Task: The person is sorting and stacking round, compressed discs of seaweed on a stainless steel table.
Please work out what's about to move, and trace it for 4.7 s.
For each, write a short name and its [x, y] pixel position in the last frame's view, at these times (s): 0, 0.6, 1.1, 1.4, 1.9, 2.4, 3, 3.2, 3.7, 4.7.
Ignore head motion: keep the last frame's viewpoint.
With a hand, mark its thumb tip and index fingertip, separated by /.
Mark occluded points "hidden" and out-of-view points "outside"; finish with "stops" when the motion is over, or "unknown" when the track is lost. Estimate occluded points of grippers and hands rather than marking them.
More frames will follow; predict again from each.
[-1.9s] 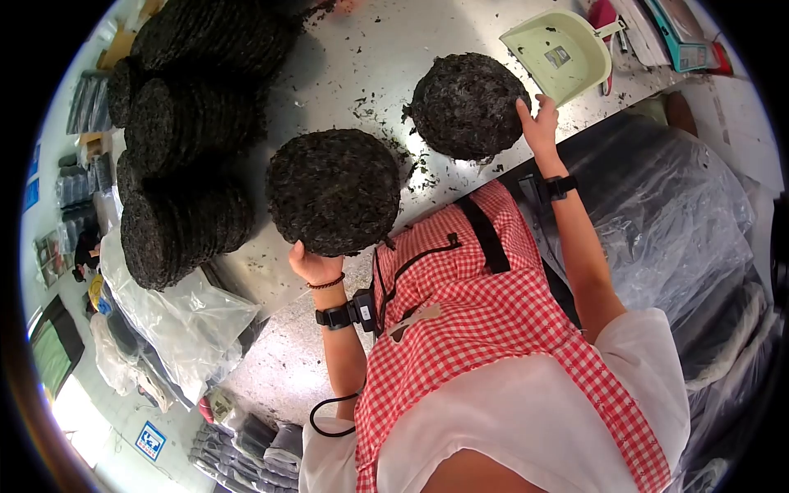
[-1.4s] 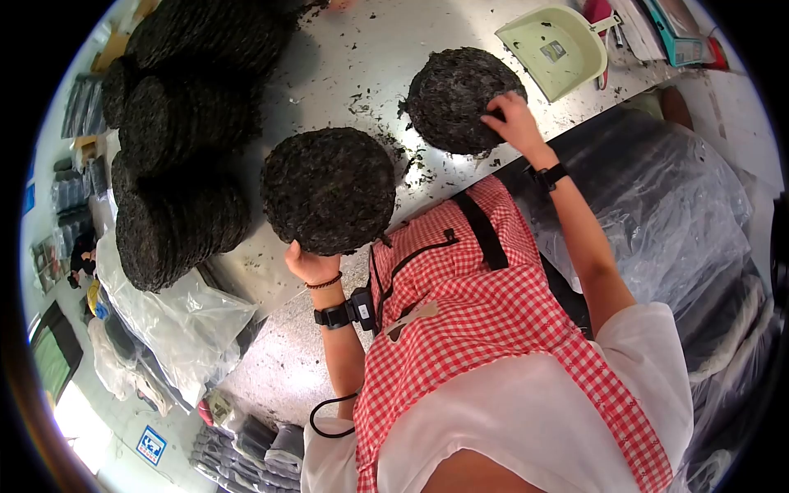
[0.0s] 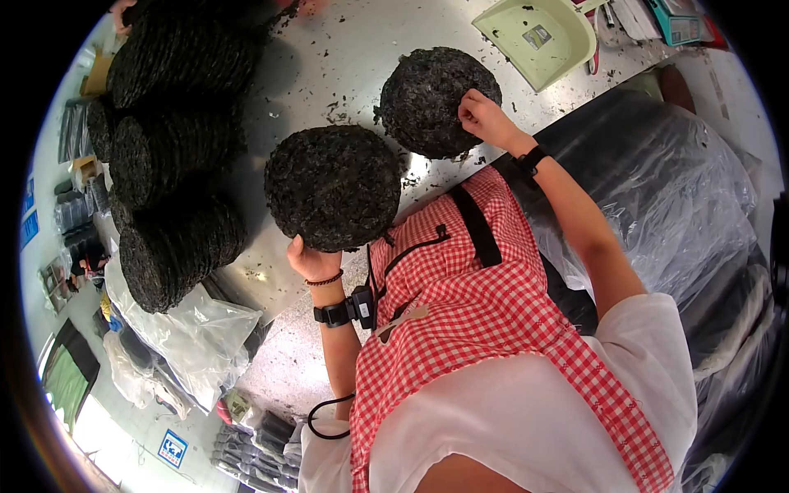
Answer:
small stack of seaweed discs: [333, 187] [337, 185] [319, 189] [302, 199] [303, 214] [310, 198] [314, 190] [315, 187] [315, 199] [314, 203]
round seaweed disc: [439, 101] [435, 103] [419, 107] [419, 107] hidden hidden hidden hidden hidden hidden
left hand: [294, 238]/[299, 199] [297, 235]/[302, 198] [286, 245]/[293, 204] [318, 242]/[288, 203] [272, 265]/[275, 229] [331, 245]/[303, 203] [325, 228]/[308, 194] [334, 225]/[300, 191] [320, 233]/[303, 201] [291, 252]/[285, 217]
right hand: [463, 120]/[464, 113] [468, 104]/[465, 104] [366, 213]/[358, 171] [339, 247]/[329, 209] [472, 77]/[484, 63] [348, 257]/[336, 210] [348, 243]/[340, 199] [342, 247]/[336, 193] [354, 186]/[358, 163] [454, 95]/[458, 81]

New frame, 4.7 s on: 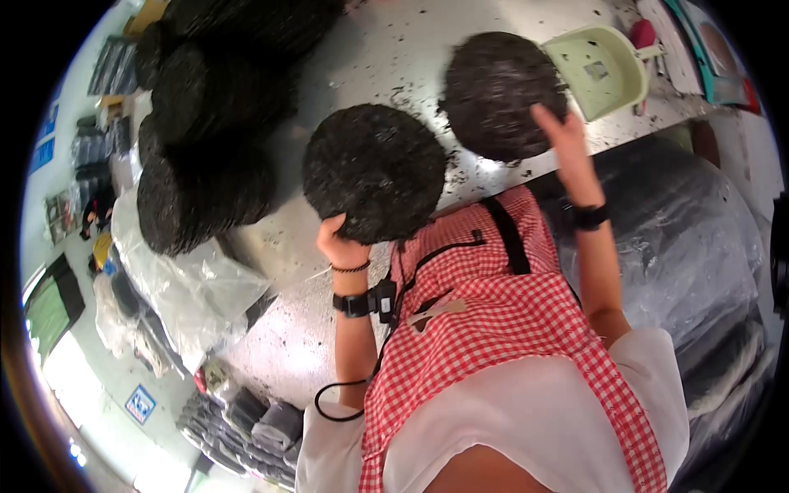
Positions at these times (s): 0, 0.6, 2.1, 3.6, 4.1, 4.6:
small stack of seaweed discs: [374, 173] [386, 168] [533, 92] hidden hidden hidden
left hand: [338, 216]/[339, 180] [408, 219]/[398, 175] [280, 116]/[280, 87] [522, 83]/[513, 65] [520, 81]/[512, 64] [447, 91]/[430, 69]
right hand: [536, 102]/[535, 92] [423, 224]/[416, 176] [616, 74]/[625, 63] unknown

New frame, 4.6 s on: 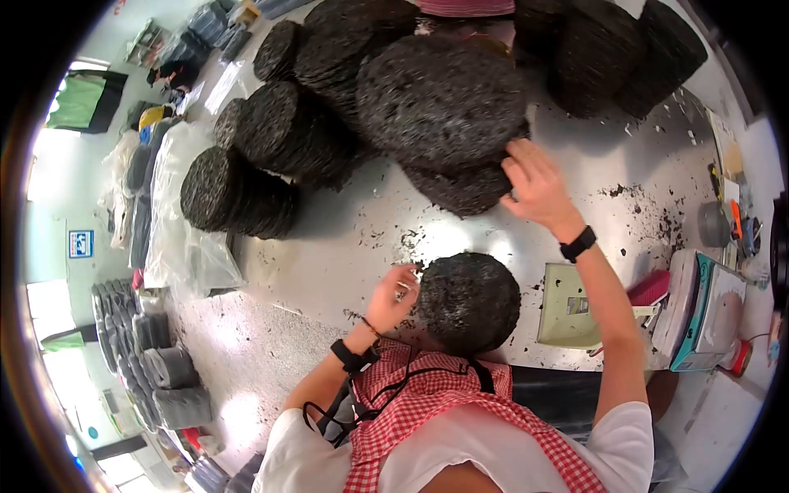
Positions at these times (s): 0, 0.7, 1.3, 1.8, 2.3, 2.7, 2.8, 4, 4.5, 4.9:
tall stack of seaweed discs: [446, 121] [332, 236] [368, 266] stops
small stack of seaweed discs: hidden hidden [223, 286] [272, 287] [268, 282] [270, 305] [268, 304] [274, 289] [273, 305] [278, 285]
round seaweed disc: hidden hidden hidden hidden [441, 322] [395, 384] [395, 384] hidden hidden hidden
round seaweed disc: hidden hidden hidden hidden hidden hidden hidden [436, 315] [388, 370] hidden
left hand: [415, 286]/[416, 264] [218, 286]/[232, 266] [186, 304]/[224, 268] [259, 323]/[257, 278] [236, 321]/[252, 291] [265, 339]/[259, 302] [265, 338]/[259, 300] [242, 328]/[255, 292] [267, 350]/[275, 304] [250, 331]/[255, 291]
right hand: [514, 184]/[510, 158] [298, 316]/[303, 268] [266, 314]/[231, 318] [255, 348]/[270, 323] [485, 349]/[505, 333] [260, 370]/[269, 345] [263, 367]/[271, 342] [482, 349]/[491, 332] [266, 373]/[276, 346] [389, 385]/[408, 374]

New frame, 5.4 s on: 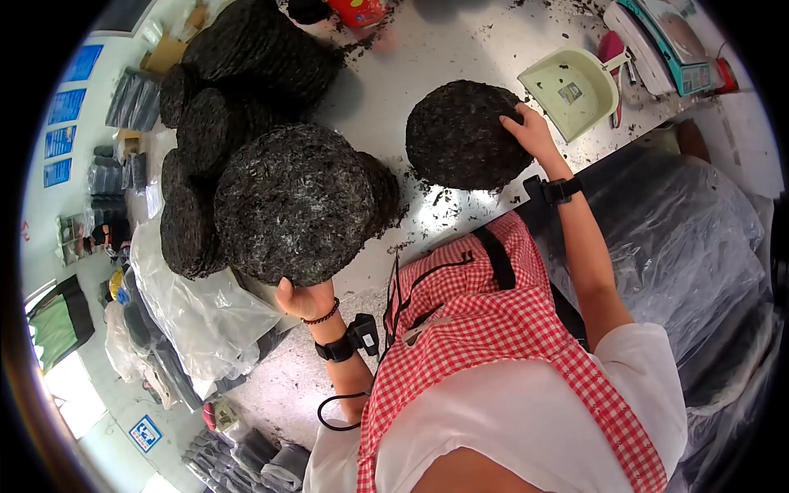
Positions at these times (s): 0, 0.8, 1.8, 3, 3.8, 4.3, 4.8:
small stack of seaweed discs: [293, 205] [290, 208] [317, 199] [318, 192] [326, 194] [359, 186] [331, 191]
round seaweed disc: [469, 134] [443, 142] hidden hidden hidden hidden hidden
round seaweed disc: hidden hidden hidden [470, 96] [475, 118] hidden hidden
round seaweed disc: hidden hidden hidden hidden [385, 138] [476, 118] hidden
left hand: [284, 280]/[270, 237] [312, 284]/[283, 229] [328, 277]/[310, 228] [296, 262]/[291, 217] [344, 262]/[326, 212] [378, 262]/[348, 205] [307, 234]/[305, 205]
right hand: [500, 117]/[515, 115] [328, 273]/[313, 222] [349, 277]/[341, 232] [545, 100]/[536, 93] [445, 178]/[444, 153] [391, 261]/[375, 188] [535, 104]/[569, 86]

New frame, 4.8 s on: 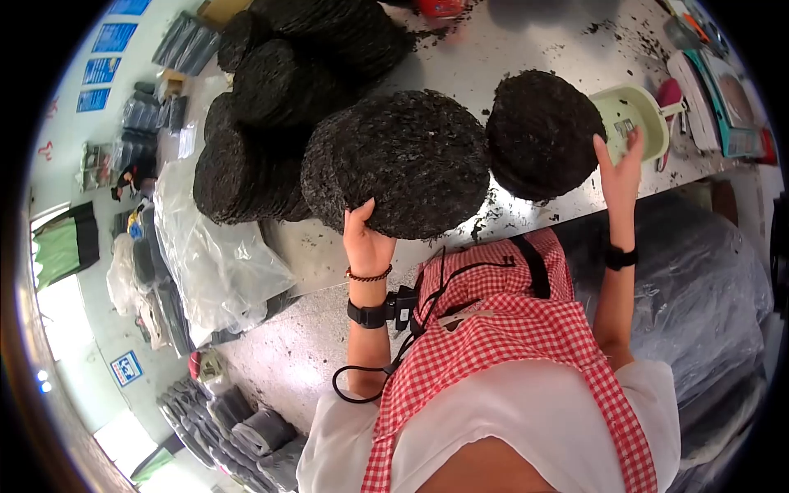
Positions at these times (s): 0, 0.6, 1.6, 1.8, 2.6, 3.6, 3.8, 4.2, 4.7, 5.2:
round seaweed disc: hidden [555, 117] [503, 132] [503, 132] hidden hidden hidden hidden hidden hidden
small stack of seaweed discs: hidden [362, 170] [315, 192] [318, 196] [368, 161] [378, 166] [380, 171] [394, 167] [381, 180] [393, 177]
round seaweed disc: hidden hidden hidden [327, 190] [549, 122] hidden hidden hidden hidden hidden
round seaweed disc: hidden hidden hidden hidden hidden [488, 110] [547, 119] [556, 124] hidden hidden
left hand: [363, 200]/[366, 172] [319, 189]/[300, 188] [327, 229]/[309, 193] [326, 240]/[317, 202] [383, 243]/[364, 186] [356, 232]/[356, 189] [336, 236]/[349, 192] [421, 248]/[398, 180] [341, 238]/[349, 190] [404, 251]/[390, 190]
right hand: [603, 132]/[634, 123] [600, 120]/[610, 114] [350, 264]/[353, 194] [368, 218]/[362, 181] [408, 244]/[411, 187] [521, 152]/[529, 131] [608, 113]/[614, 105] [430, 256]/[437, 189] [619, 114]/[620, 99] [423, 254]/[428, 209]

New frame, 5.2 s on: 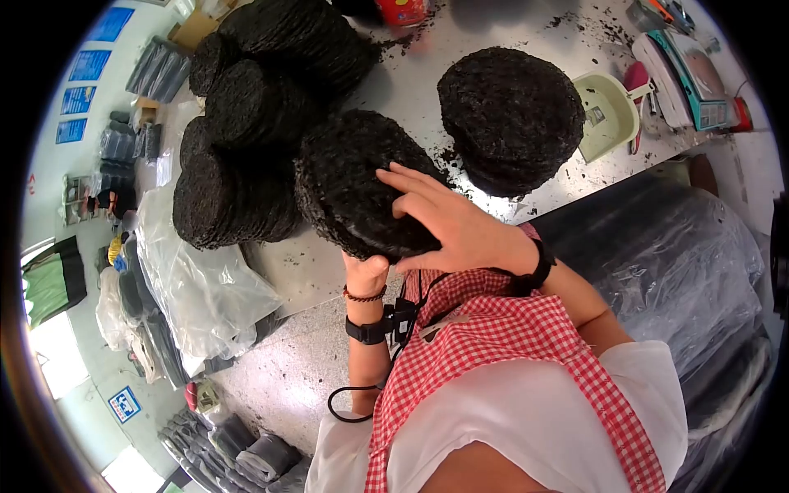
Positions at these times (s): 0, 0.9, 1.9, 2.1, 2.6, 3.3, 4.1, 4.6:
small stack of seaweed discs: hidden hidden [354, 182] [354, 182] [324, 171] [331, 200] [334, 183] [349, 189]
round seaweed disc: hidden hidden hidden hidden hidden hidden [447, 81] [503, 95]
left hand: [384, 256]/[365, 199] [370, 257]/[358, 199] [327, 203]/[308, 210] [324, 203]/[309, 207] [360, 241]/[302, 205] [319, 267]/[311, 224] [323, 257]/[315, 206] [364, 265]/[346, 202]
right hand: [403, 257]/[403, 212] [410, 251]/[410, 215] [570, 94]/[581, 83] [595, 107]/[622, 91] [368, 205]/[359, 169] [505, 118]/[521, 91] [517, 131]/[529, 103] [381, 275]/[378, 209]

